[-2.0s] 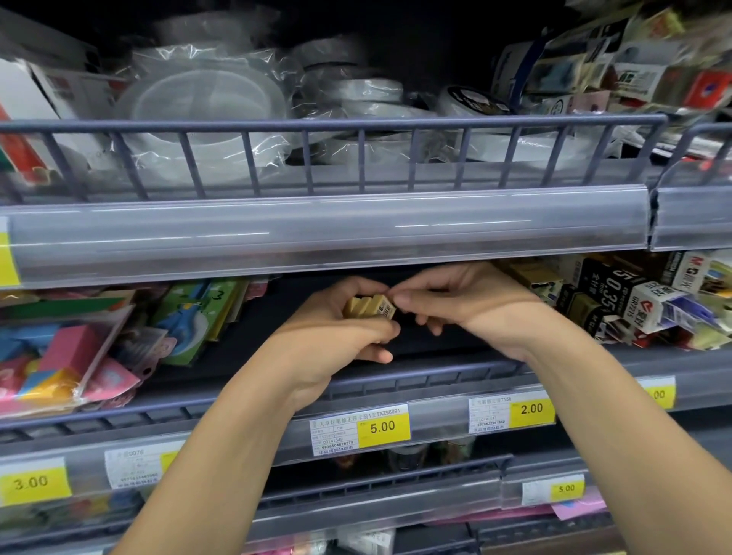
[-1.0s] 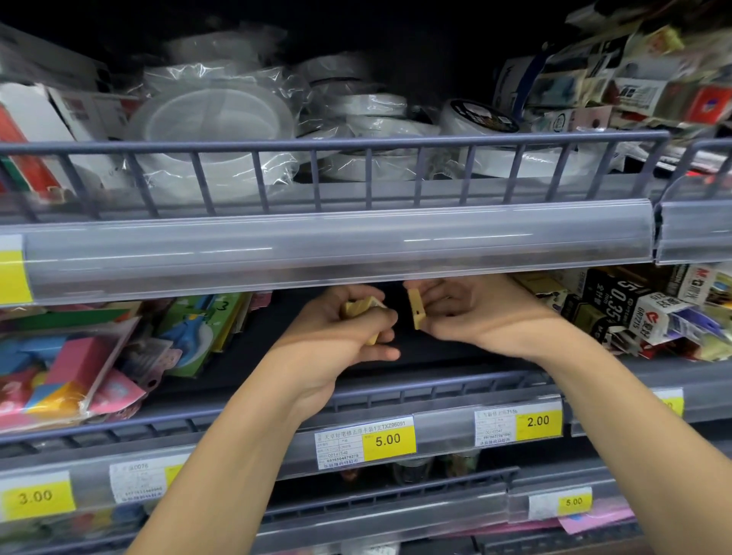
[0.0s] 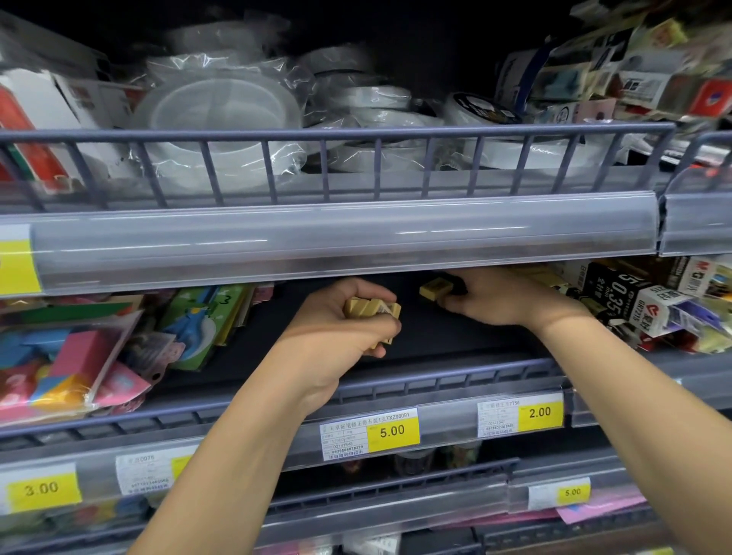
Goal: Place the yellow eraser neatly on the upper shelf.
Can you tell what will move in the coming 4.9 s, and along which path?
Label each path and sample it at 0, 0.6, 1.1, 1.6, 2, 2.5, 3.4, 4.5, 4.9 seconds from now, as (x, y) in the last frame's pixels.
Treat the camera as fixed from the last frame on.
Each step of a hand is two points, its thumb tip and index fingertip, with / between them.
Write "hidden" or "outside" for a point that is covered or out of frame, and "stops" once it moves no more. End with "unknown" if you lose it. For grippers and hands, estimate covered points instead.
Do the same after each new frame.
bunch of yellow erasers: (372, 309) (371, 308) (332, 438) outside outside hidden hidden outside outside
yellow eraser: (436, 289) (446, 304) (444, 412) outside outside outside outside outside outside
left hand: (393, 329)/(399, 301) (393, 320)/(394, 297) (368, 471)/(373, 421) outside outside unknown
right hand: (440, 300)/(428, 264) (441, 318)/(437, 302) (437, 433)/(425, 399) outside outside outside outside outside outside

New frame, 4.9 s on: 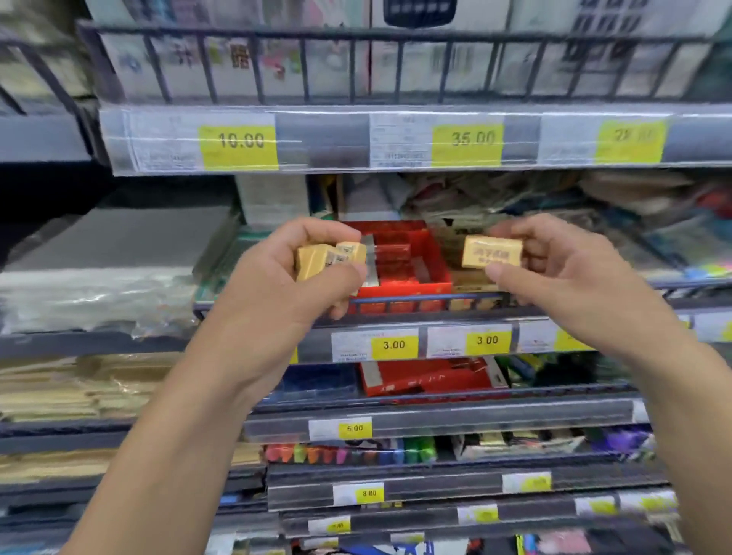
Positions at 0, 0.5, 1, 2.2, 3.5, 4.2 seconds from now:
bunch of yellow erasers: (329, 257) (390, 236) (392, 235) (419, 246) (443, 233) (422, 241)
yellow eraser: (492, 253) (479, 268) (469, 280) hidden (473, 281) (473, 281)
yellow eraser: hidden hidden hidden (476, 249) (510, 281) hidden
left hand: (364, 275)/(360, 245) (421, 249)/(415, 223) (423, 249)/(415, 222) (468, 245)/(458, 243) (485, 223)/(473, 240) (467, 227)/(466, 241)
right hand: (489, 270)/(483, 238) (481, 268)/(474, 254) (467, 279)/(481, 269) (486, 241)/(482, 235) (502, 276)/(501, 268) (466, 258)/(468, 204)

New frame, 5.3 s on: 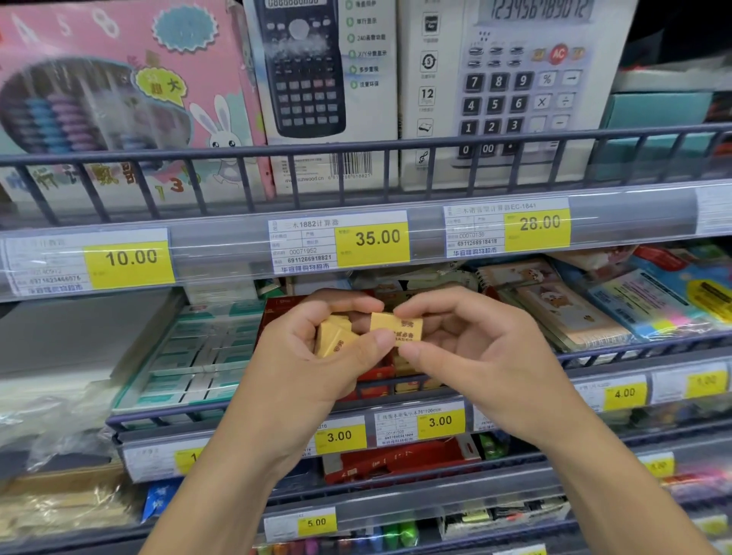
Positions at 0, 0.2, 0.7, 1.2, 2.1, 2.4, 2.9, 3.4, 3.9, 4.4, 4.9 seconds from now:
bunch of yellow erasers: (335, 336) (331, 333) (328, 344) (331, 337) hidden hidden (342, 338) (356, 351) (359, 337) (371, 337) hidden
yellow eraser: (396, 328) (412, 321) (467, 353) (463, 356) hidden hidden hidden (457, 357) stops
yellow eraser: hidden hidden hidden hidden (364, 348) (364, 346) (401, 324) (485, 296) (465, 313) (468, 318) hidden
left hand: (394, 341)/(381, 307) (385, 319)/(374, 316) (335, 300)/(336, 315) (355, 319)/(348, 330) (358, 290)/(383, 335) (345, 293)/(379, 334) (389, 317)/(390, 331) (365, 329)/(371, 336) (370, 320)/(378, 329) (383, 318)/(401, 340) (390, 308)/(412, 351)
right hand: (404, 345)/(399, 311) (422, 330)/(414, 304) (463, 336)/(463, 340) (449, 347)/(469, 346) (362, 375)/(350, 313) (350, 376)/(358, 332) (406, 342)/(402, 313) (490, 306)/(496, 311) (455, 312)/(469, 313) (456, 310)/(458, 302) (409, 354)/(384, 307)

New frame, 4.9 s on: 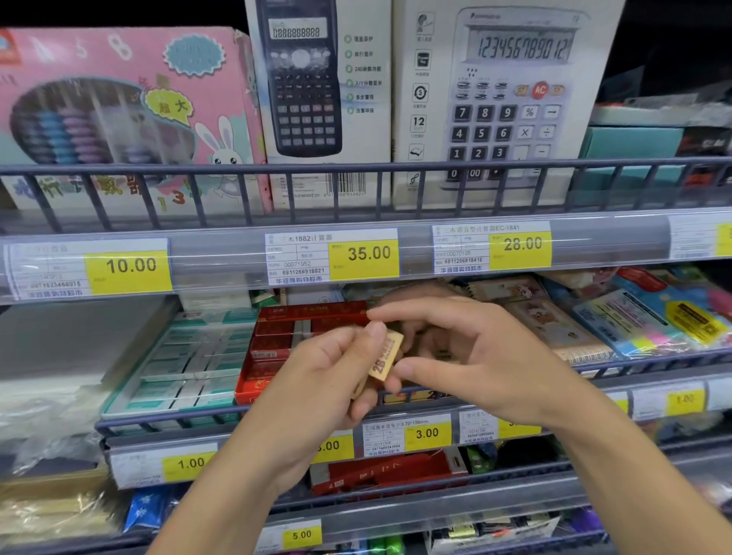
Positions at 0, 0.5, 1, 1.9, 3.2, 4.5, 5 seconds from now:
yellow eraser: (385, 355) (398, 353) (400, 352) (479, 336) (472, 359) hidden hidden
yellow eraser: hidden (349, 362) (345, 365) (350, 341) (355, 349) (391, 348) (404, 336)
left hand: (379, 321)/(400, 363) (389, 343)/(395, 363) (390, 355)/(392, 339) (355, 337)/(363, 326) (362, 346)/(368, 348) (387, 358)/(386, 339) (394, 344)/(390, 333)
right hand: (397, 367)/(373, 320) (408, 334)/(396, 337) (425, 369)/(413, 335) (489, 329)/(492, 337) (456, 348)/(471, 360) (411, 352)/(390, 328) (425, 340)/(412, 315)

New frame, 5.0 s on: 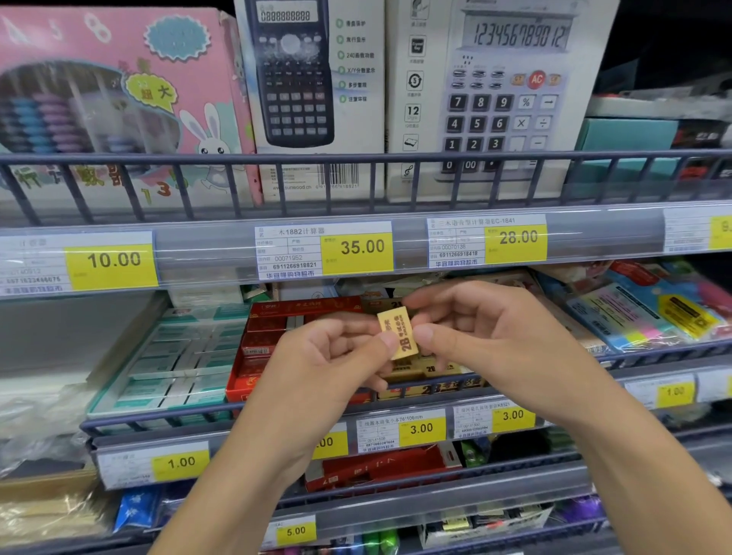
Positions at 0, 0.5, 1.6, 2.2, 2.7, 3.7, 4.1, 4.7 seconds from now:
yellow eraser: (398, 332) (416, 351) (467, 358) (469, 358) (478, 357) hidden hidden hidden
left hand: (388, 339)/(384, 329) (404, 341)/(390, 317) (426, 377)/(423, 353) (423, 376)/(421, 354) (419, 362)/(423, 354) (417, 360)/(420, 336) (423, 361)/(422, 331) (299, 354)/(304, 320)
right hand: (419, 335)/(406, 310) (418, 352)/(425, 343) (459, 341)/(475, 355) (464, 354)/(456, 350) (473, 333)/(454, 331) (446, 346)/(433, 311) (451, 353)/(433, 322) (388, 355)/(379, 325)

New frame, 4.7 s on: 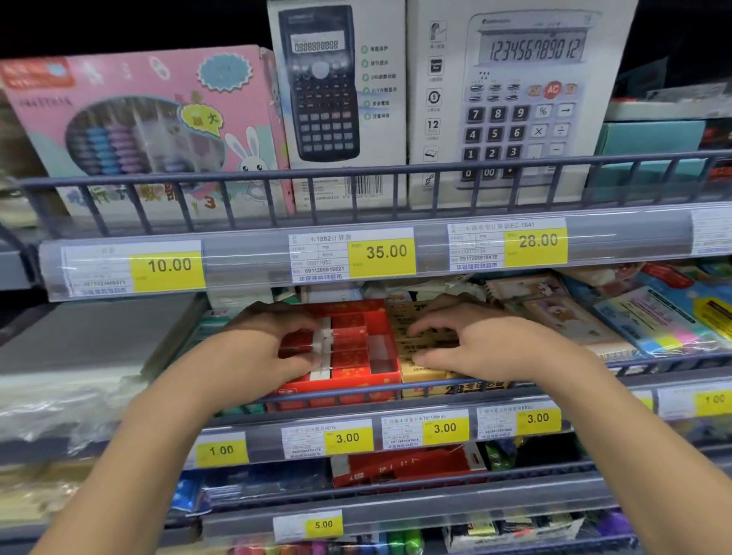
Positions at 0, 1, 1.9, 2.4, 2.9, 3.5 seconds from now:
left hand: (326, 353)/(330, 321) (303, 342)/(310, 315) (301, 344)/(306, 316) (260, 342)/(257, 313) (209, 364)/(225, 327) (209, 357)/(225, 343)
right hand: (411, 355)/(402, 327) (346, 300)/(354, 307) (321, 331)/(330, 336) (322, 336)/(340, 308) (260, 341)/(268, 314) (248, 360)/(235, 344)

